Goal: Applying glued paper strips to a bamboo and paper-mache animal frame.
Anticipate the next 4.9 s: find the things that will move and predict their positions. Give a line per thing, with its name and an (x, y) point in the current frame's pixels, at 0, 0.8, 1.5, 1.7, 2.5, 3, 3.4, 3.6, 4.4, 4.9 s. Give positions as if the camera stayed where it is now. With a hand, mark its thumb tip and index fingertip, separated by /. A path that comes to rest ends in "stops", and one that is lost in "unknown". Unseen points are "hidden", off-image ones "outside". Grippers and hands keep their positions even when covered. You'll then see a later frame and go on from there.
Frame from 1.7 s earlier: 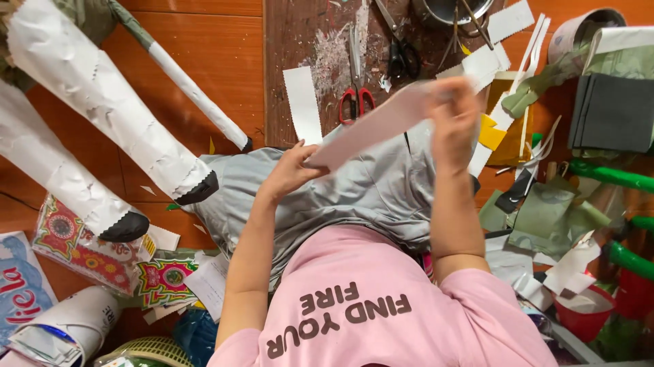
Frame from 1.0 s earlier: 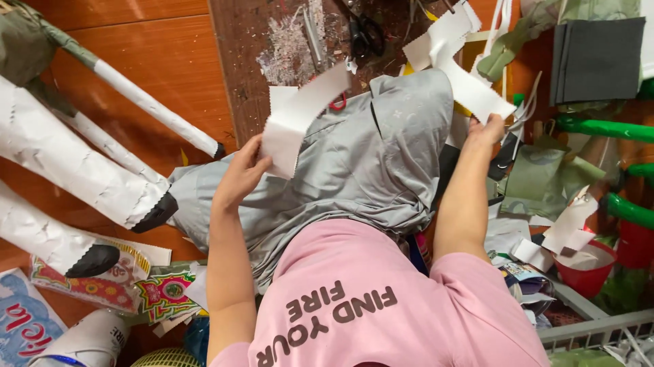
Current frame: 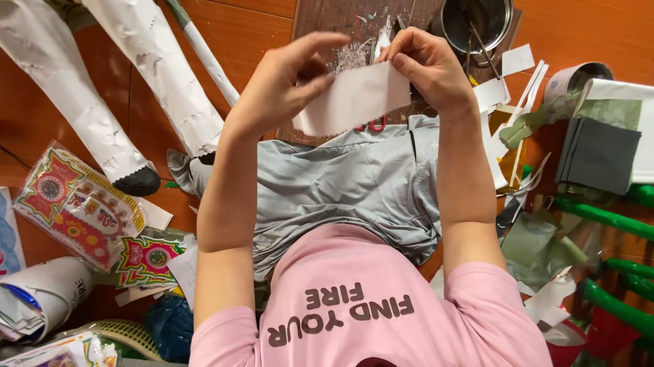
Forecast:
white serrated paper strip: (354, 99) (352, 89) (350, 111) (348, 94) (349, 65) (326, 113) (329, 108) (324, 104) (319, 99) (318, 104)
thin glue brush: (470, 49) (470, 49) (470, 49) (470, 49) (470, 49) (488, 65) (493, 52) (476, 53) (409, 42) (323, 58)
left hand: (334, 81)/(347, 38) (352, 54)/(368, 6) (340, 113)/(336, 110) (331, 103)/(331, 109) (331, 133)/(326, 115) (320, 143)/(316, 132) (319, 141)/(312, 136) (319, 138)/(316, 134) (321, 143)/(323, 141) (318, 154)/(321, 147)
right hand: (391, 58)/(390, 57) (360, 58)/(360, 61) (363, 81)/(367, 81) (393, 40)/(398, 41) (362, 49)/outside (503, 78)/(505, 63) (487, 82)/(488, 77) (475, 85)/(476, 78) (420, 87)/(410, 86) (349, 81)/(337, 69)

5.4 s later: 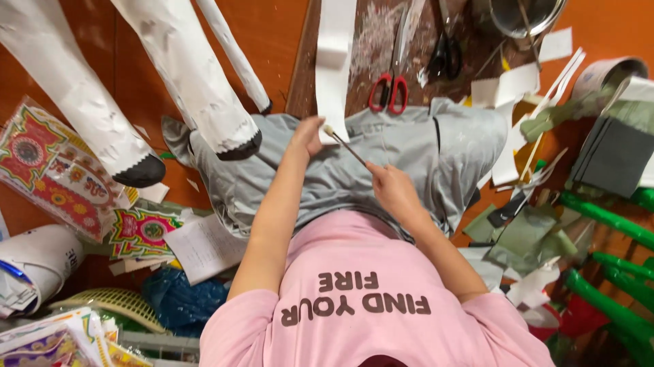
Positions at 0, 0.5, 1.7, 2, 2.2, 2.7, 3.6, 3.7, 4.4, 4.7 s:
white serrated paper strip: (333, 63) (332, 65) (336, 79) (370, 92) (391, 39) outside outside outside outside outside
thin glue brush: (349, 150) (379, 147) (534, 22) stops
left hand: (324, 116)/(335, 116) (324, 106)/(336, 105) (331, 119)/(342, 117) (359, 94)/(381, 91) (371, 47)/(384, 36) outside outside outside outside outside
right hand: (378, 175)/(370, 163) (399, 182)/(389, 166) (477, 27)/(479, 17) (514, 44)/(496, 30) (413, 65)/(390, 55) outside outside outside outside outside

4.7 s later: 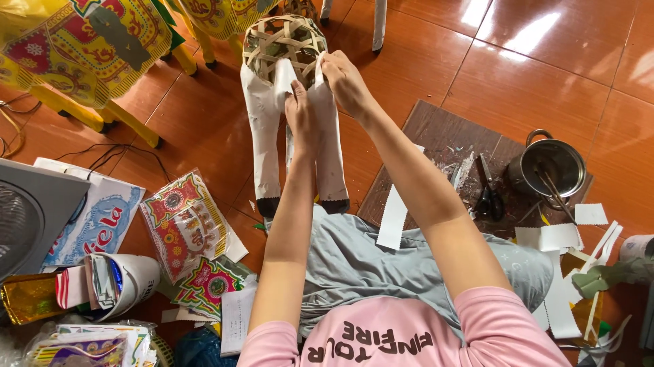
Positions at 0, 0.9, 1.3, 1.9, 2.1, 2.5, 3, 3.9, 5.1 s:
white serrated paper strip: (300, 86) (306, 77) (324, 65) (332, 76) (331, 79) (326, 85) (315, 84) stops
white serrated paper strip: (396, 207) (396, 207) (396, 207) (396, 207) (396, 207) (396, 207) (396, 207) (397, 182) (406, 190)
left hand: (292, 79)/(304, 89) (318, 86)/(322, 82) (324, 96)/(321, 61) (340, 123)/(293, 110) (341, 131)/(308, 115) (340, 133)/(313, 115) (345, 143)/(322, 119) (356, 220)/(361, 220) (379, 233)/(381, 228)
right hand: (324, 64)/(325, 76) (326, 66)/(313, 62) (355, 44)/(345, 39) (350, 62)/(342, 69) (349, 66)/(341, 72) (340, 73)/(343, 76) (304, 100)/(314, 38) (379, 239)/(386, 221) (540, 226)/(545, 213)

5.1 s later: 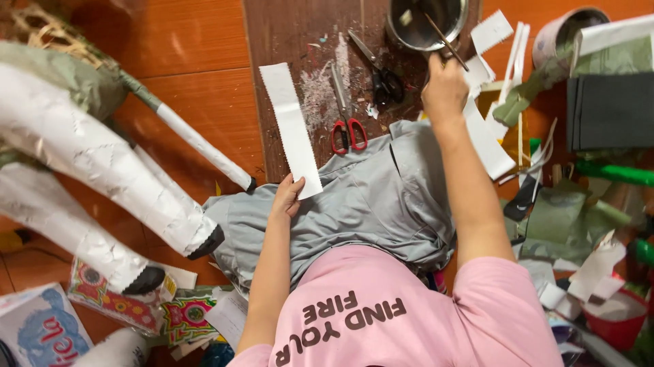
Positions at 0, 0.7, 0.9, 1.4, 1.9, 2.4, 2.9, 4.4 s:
white serrated paper strip: (290, 129) (344, 163) (479, 140) (496, 167) (520, 186) stops
stack of white paper strips: (486, 143) (486, 143) (486, 143) (486, 143) (486, 143) (486, 143) (462, 109) (279, 189)
red-handled scissors: (344, 116) (344, 116) (344, 116) (344, 116) (344, 116) (344, 116) (344, 116) (329, 199)
left hand: (303, 177)/(304, 169) (356, 193)/(359, 181) (329, 193)/(333, 178) (319, 189)/(328, 180) (284, 184)/(292, 176) (300, 180)/(307, 174) (337, 175)/(350, 181) (279, 194)/(247, 157)
right hand: (436, 74)/(434, 57) (367, 152)/(369, 124) (503, 140)/(525, 112) (529, 154)/(530, 143) (461, 115)/(462, 108) (451, 109)/(448, 99) (447, 145)/(452, 130) (363, 204)/(338, 203)

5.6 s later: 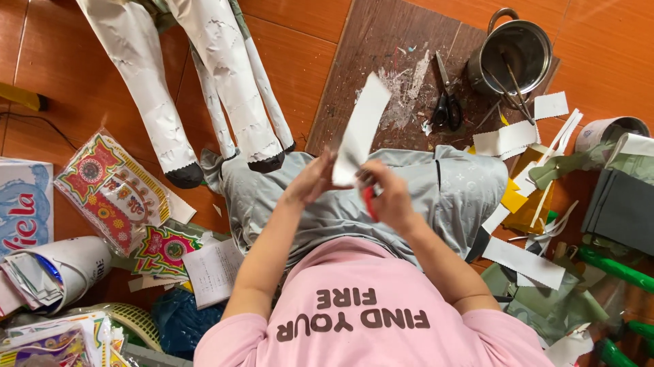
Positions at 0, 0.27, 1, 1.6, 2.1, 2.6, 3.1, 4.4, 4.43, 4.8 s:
stack of white paper strips: (360, 131) (342, 147) (326, 167) (333, 179) (309, 169) (341, 170) (361, 125) (373, 110) stops
thin glue brush: (503, 90) (503, 90) (503, 90) (503, 90) (503, 90) (503, 90) (527, 99) (439, 92) (425, 94) (367, 113)
red-handled scissors: (370, 196) (336, 208) (391, 209) (391, 194) (436, 107) (452, 113) stops
left hand: (333, 151)/(352, 158) (340, 145)/(355, 136) (324, 160)/(337, 170) (333, 177)/(343, 181) (317, 156)/(327, 158) (353, 155)/(364, 162) (355, 149)/(353, 146) (345, 155)/(346, 152) stops
right hand: (361, 181)/(366, 167) (346, 218)/(337, 199) (406, 229)/(377, 216) (416, 197)/(378, 204) (426, 114)/(440, 111) (360, 131)/(344, 137) (493, 98)/(494, 89) (451, 124)/(441, 121) (441, 126)/(434, 120) (384, 136)/(379, 127)

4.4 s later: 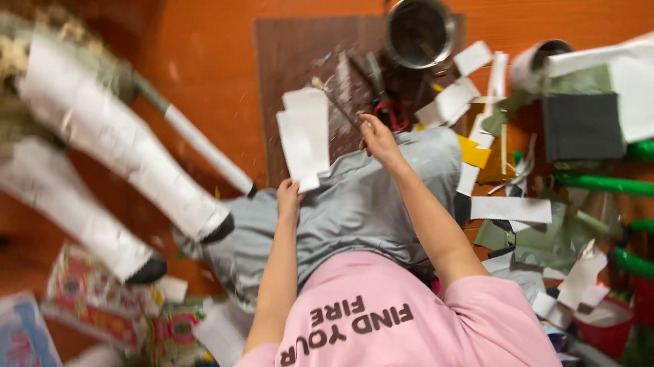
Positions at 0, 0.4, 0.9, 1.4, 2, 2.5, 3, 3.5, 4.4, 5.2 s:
white serrated paper strip: (297, 150) (295, 155) (295, 153) (296, 155) (281, 158) (276, 166) (264, 182) outside (14, 145) (25, 154)
thin glue brush: (337, 104) (294, 140) (318, 198) (328, 187) (286, 136) (401, 69) stops
left hand: (297, 181)/(298, 176) (298, 185)/(297, 179) (297, 183)/(305, 180) (296, 183)/(307, 180) (291, 203)/(279, 185) (284, 197)/(282, 193) (239, 214)/(227, 213) outside outside outside/(21, 155)
right hand: (365, 126)/(358, 122) (319, 153)/(312, 147) (348, 213)/(338, 203) (357, 206)/(348, 195) (313, 161)/(299, 145) (396, 74)/(395, 74) (281, 160)/(272, 153) (78, 100)/(85, 112) (74, 101)/(79, 108) (54, 126)/(34, 89)

